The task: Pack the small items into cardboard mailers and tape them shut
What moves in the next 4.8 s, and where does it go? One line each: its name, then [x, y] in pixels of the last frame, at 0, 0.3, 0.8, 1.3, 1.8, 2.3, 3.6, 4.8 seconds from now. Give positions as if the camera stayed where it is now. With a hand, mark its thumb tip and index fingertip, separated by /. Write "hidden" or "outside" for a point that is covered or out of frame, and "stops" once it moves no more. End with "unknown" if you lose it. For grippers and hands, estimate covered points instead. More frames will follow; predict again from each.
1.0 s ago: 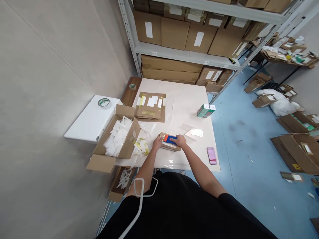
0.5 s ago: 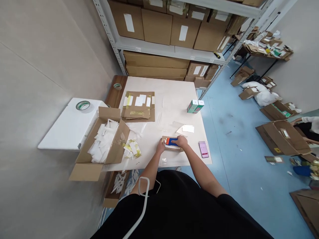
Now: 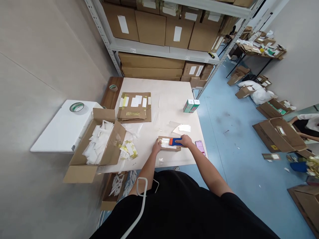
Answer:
small cardboard mailer box: [168, 144] [168, 143] [169, 144] [170, 144] [170, 144] [166, 143] [161, 143] [161, 141]
blue and orange tape dispenser: [176, 141] [182, 142] [188, 144] [192, 146] [191, 147] [184, 144] [160, 138] [181, 139]
right hand: [176, 142]/[181, 142] [182, 143]/[187, 143] [189, 144]/[194, 145] [191, 145]/[196, 146] [191, 147]/[196, 148] [184, 144]/[189, 146] [159, 138]/[165, 136] [180, 139]/[185, 139]

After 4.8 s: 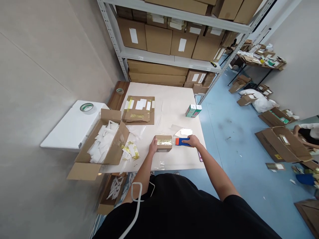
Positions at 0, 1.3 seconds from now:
blue and orange tape dispenser: [183, 141] [190, 151]
right hand: [182, 141]/[187, 142] [185, 152]/[186, 150]

